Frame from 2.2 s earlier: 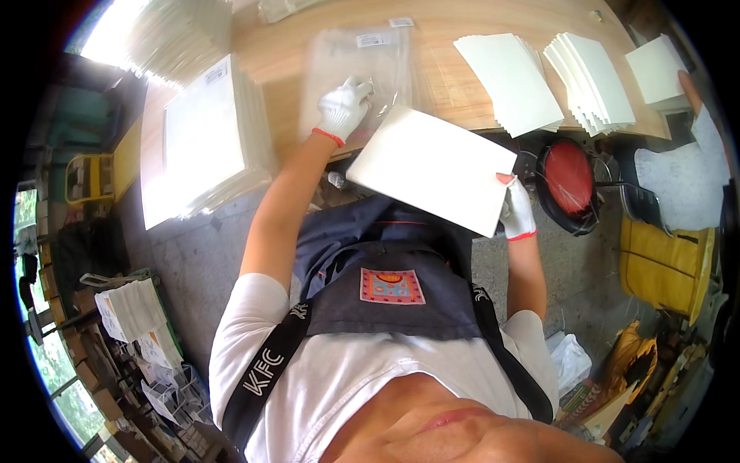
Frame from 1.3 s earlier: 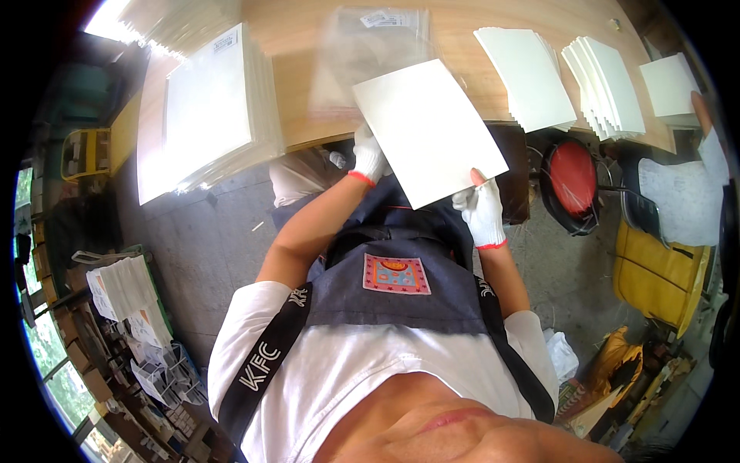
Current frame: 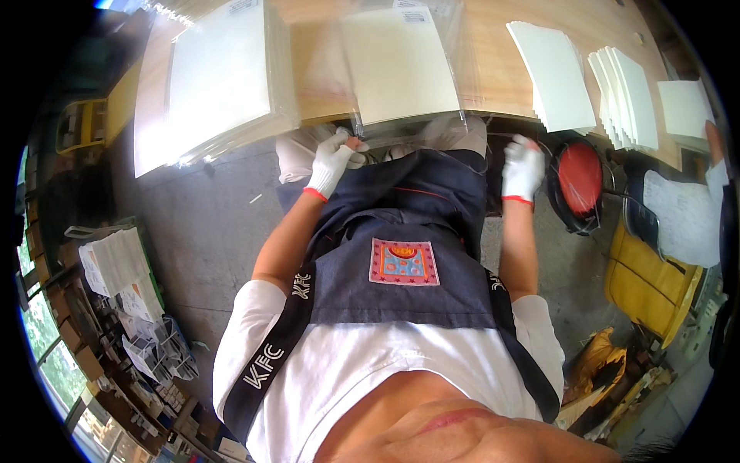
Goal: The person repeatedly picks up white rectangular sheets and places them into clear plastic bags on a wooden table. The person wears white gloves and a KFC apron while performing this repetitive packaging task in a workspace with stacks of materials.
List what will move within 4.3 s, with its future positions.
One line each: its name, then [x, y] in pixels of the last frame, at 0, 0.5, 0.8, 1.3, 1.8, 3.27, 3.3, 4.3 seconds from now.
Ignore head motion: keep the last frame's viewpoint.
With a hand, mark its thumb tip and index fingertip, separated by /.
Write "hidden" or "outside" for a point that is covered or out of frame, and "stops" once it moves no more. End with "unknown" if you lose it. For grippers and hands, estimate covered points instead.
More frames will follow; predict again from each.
white rectangular sheet: [399, 65] [399, 64] [391, 80] [412, 62] [219, 68] [206, 57] stops
clear plastic bag: [400, 68] [400, 66] [391, 80] [412, 62] [219, 68] [206, 57] stops
white rectangular sheet: [554, 75] [554, 75] [554, 75] [554, 75] [554, 75] [548, 94] [541, 93] [449, 117]
clear plastic bag: hidden hidden hidden hidden [387, 54] [420, 37] [419, 37] [414, 39]
left hand: [353, 137]/[358, 143] [365, 136]/[368, 130] [347, 130]/[339, 123] [374, 118]/[365, 113] [167, 152]/[165, 135] [375, 79]/[380, 68] [373, 77]/[378, 66] [353, 82]/[374, 66]
right hand: [523, 146]/[518, 142] [463, 137]/[462, 114] [441, 121]/[448, 125] [466, 123]/[459, 126] [273, 102]/[283, 109] [561, 140]/[561, 135] [559, 142]/[558, 135] [498, 154]/[489, 140]

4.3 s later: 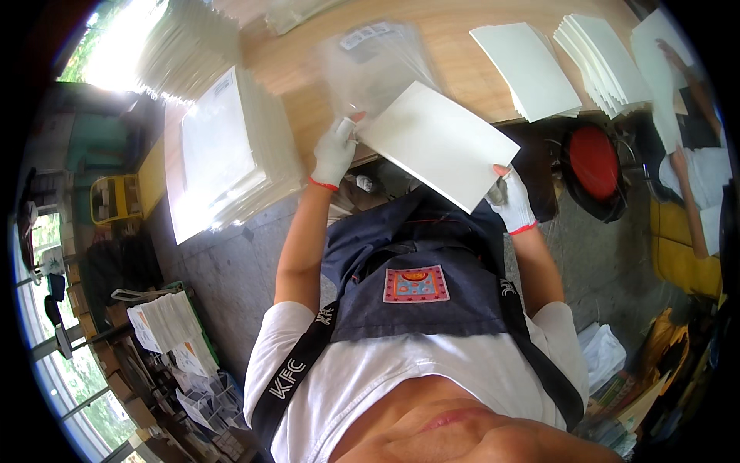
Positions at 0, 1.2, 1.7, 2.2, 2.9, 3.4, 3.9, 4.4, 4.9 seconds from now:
white rectangular sheet: [439, 144] [397, 123] [420, 130] [405, 96] [401, 105] [398, 109] [393, 119] [303, 103] [219, 140]
clear plastic bag: [379, 83] [375, 86] [410, 119] [404, 101] [401, 110] [398, 112] [393, 119] [302, 103] [219, 140]
left hand: [348, 134]/[361, 116] [325, 134]/[331, 136] [396, 180]/[397, 181] [387, 169]/[389, 172] [372, 179]/[379, 183] [376, 182]/[384, 171] [364, 172]/[362, 172] [269, 187]/[267, 191] [212, 220]/[194, 207]
right hand: [496, 165]/[487, 153] [452, 136]/[446, 124] [456, 168]/[451, 166] [426, 171]/[416, 167] [488, 146]/[485, 143] [469, 160]/[466, 144] [457, 138]/[458, 148] [392, 137]/[388, 139] [303, 139]/[312, 151]

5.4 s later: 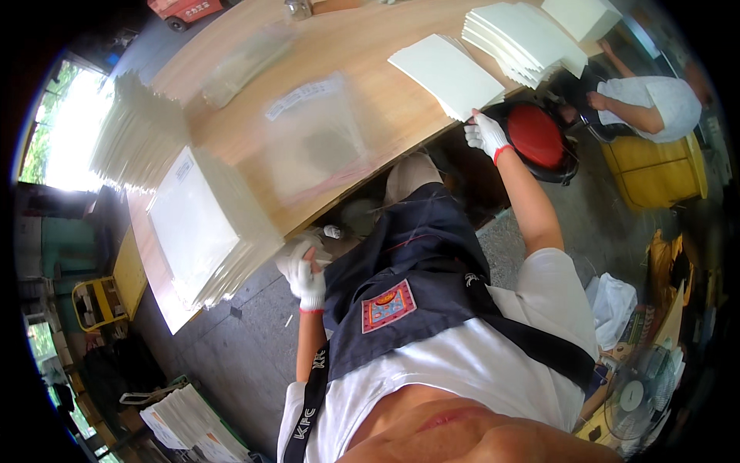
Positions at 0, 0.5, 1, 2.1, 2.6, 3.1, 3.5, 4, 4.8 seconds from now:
white rectangular sheet: [449, 75] [448, 100] [401, 177] [355, 164] [350, 143] [351, 143] [349, 151] stops
clear plastic bag: [317, 139] [317, 135] [315, 131] [335, 153] [353, 147] [354, 147] [352, 156] stops
left hand: [310, 258]/[309, 249] [331, 177]/[328, 161] [306, 180]/[309, 165] [332, 203]/[334, 194] [352, 216]/[357, 215] [339, 222]/[346, 221] [335, 228]/[340, 230] [332, 231]/[339, 229] [349, 224]/[347, 219]
right hand: [473, 112]/[471, 120] [474, 125]/[466, 132] [458, 159]/[442, 153] [398, 184]/[393, 180] [387, 198]/[375, 200] [357, 220]/[358, 215] [474, 167]/[471, 167] [345, 230]/[344, 224] [427, 180]/[418, 164]

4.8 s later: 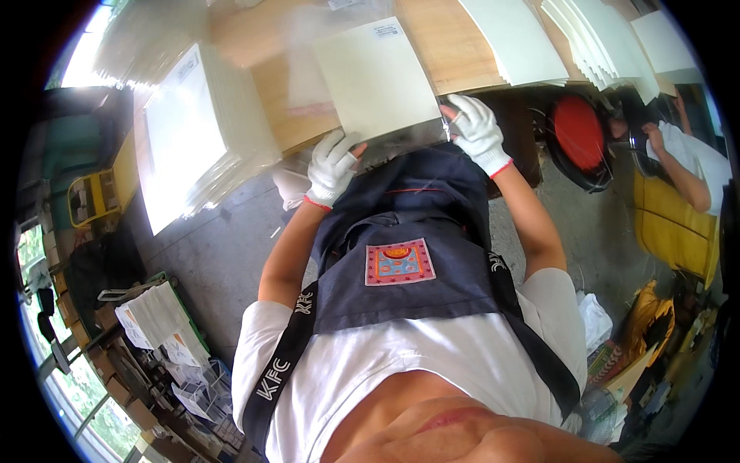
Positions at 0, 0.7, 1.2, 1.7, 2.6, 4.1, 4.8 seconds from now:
white rectangular sheet: [377, 80] [370, 86] [177, 109] [187, 124] stops
clear plastic bag: [378, 83] [370, 86] [177, 109] [187, 124] stops
white rectangular sheet: [515, 37] [515, 37] [515, 37] [515, 37] [508, 58] [407, 106] [378, 70]
clear plastic bag: hidden hidden [337, 55] [337, 55] [347, 51] [355, 65] [380, 74]
left hand: [357, 154]/[356, 148] [334, 135]/[335, 142] [163, 211]/[157, 196] [171, 234]/[161, 217] [350, 105]/[352, 91] [337, 111]/[325, 95] [381, 146]/[386, 146]
right hand: [455, 133]/[451, 113] [427, 112]/[428, 125] [267, 114]/[278, 125] [385, 78]/[376, 81] [536, 98]/[532, 99] [460, 138]/[453, 126] [424, 122]/[409, 116]

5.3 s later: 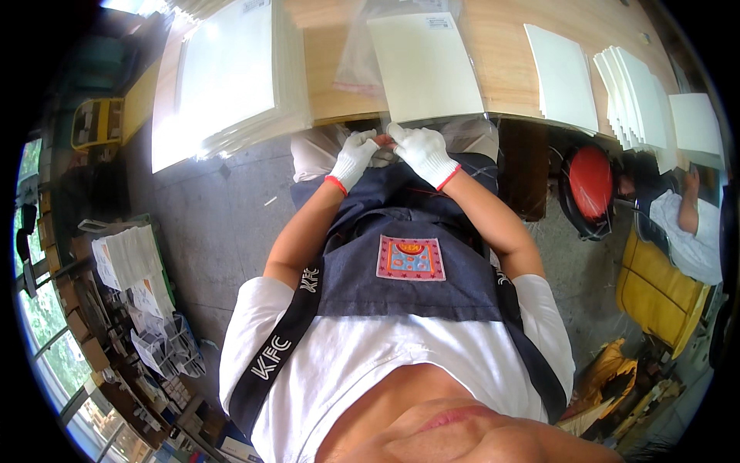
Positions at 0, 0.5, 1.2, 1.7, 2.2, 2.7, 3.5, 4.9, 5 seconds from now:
white rectangular sheet: [424, 67] [420, 74] [412, 81] [370, 54] [227, 60] stops
clear plastic bag: [425, 72] [421, 79] [412, 81] [371, 54] [227, 60] stops
white rectangular sheet: [562, 78] [562, 78] [562, 78] [562, 78] [562, 78] [561, 79] [534, 104] [428, 75] [423, 68]
clear plastic bag: hidden hidden hidden hidden [404, 48] [404, 48] [410, 45] [430, 79] [425, 72]
left hand: [382, 136]/[387, 140] [362, 141]/[365, 139] [363, 126]/[357, 127] [319, 128]/[315, 131] [187, 157]/[177, 140] [365, 135]/[373, 116] [379, 87]/[386, 77] [400, 147]/[407, 145] [397, 138]/[402, 141]
right hand: [391, 143]/[399, 137] [519, 183]/[521, 183] [461, 119]/[466, 127] [443, 117]/[434, 114] [313, 90]/[316, 104] [554, 117]/[548, 119] [568, 154]/[565, 138] [457, 138]/[446, 128] [450, 135]/[437, 126]

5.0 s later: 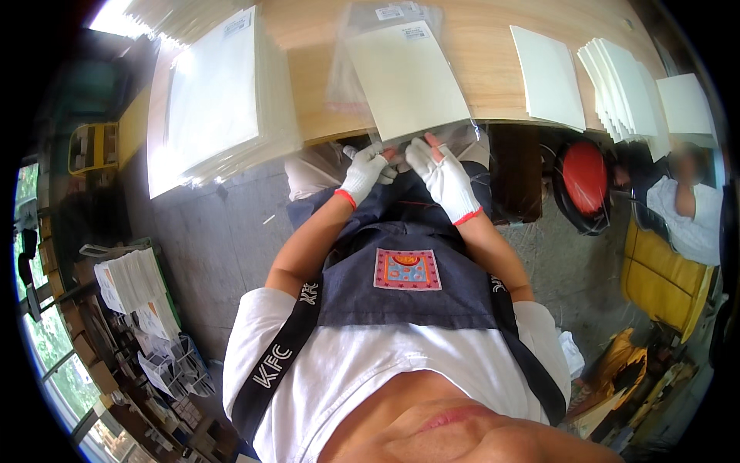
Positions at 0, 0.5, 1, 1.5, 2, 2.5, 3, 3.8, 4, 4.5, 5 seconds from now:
white rectangular sheet: [408, 80] [407, 82] [402, 87] [396, 96] [404, 99] [217, 83] stops
clear plastic bag: [409, 84] [408, 87] [403, 92] [396, 97] [404, 99] [217, 84] stops
white rectangular sheet: [548, 76] [548, 76] [548, 76] [548, 76] [548, 76] [548, 76] [548, 76] [551, 75] [560, 72] [451, 142] [448, 119]
left hand: [388, 152]/[393, 154] [368, 157]/[377, 158] [351, 161]/[350, 153] [362, 158]/[355, 157] [369, 149]/[358, 152] [176, 176]/[174, 160] [245, 192]/[236, 181] [366, 113]/[374, 99] [357, 103]/[366, 95] [361, 105]/[362, 96] [387, 112]/[373, 90]
right hand: [439, 145]/[426, 137] [382, 161]/[386, 153] [515, 209]/[522, 207] [446, 143]/[455, 143] [462, 139]/[457, 133] [300, 111]/[304, 116] [495, 104]/[487, 106] [567, 105]/[558, 105] [571, 107]/[567, 102] [497, 174]/[488, 162] [489, 168]/[477, 161]

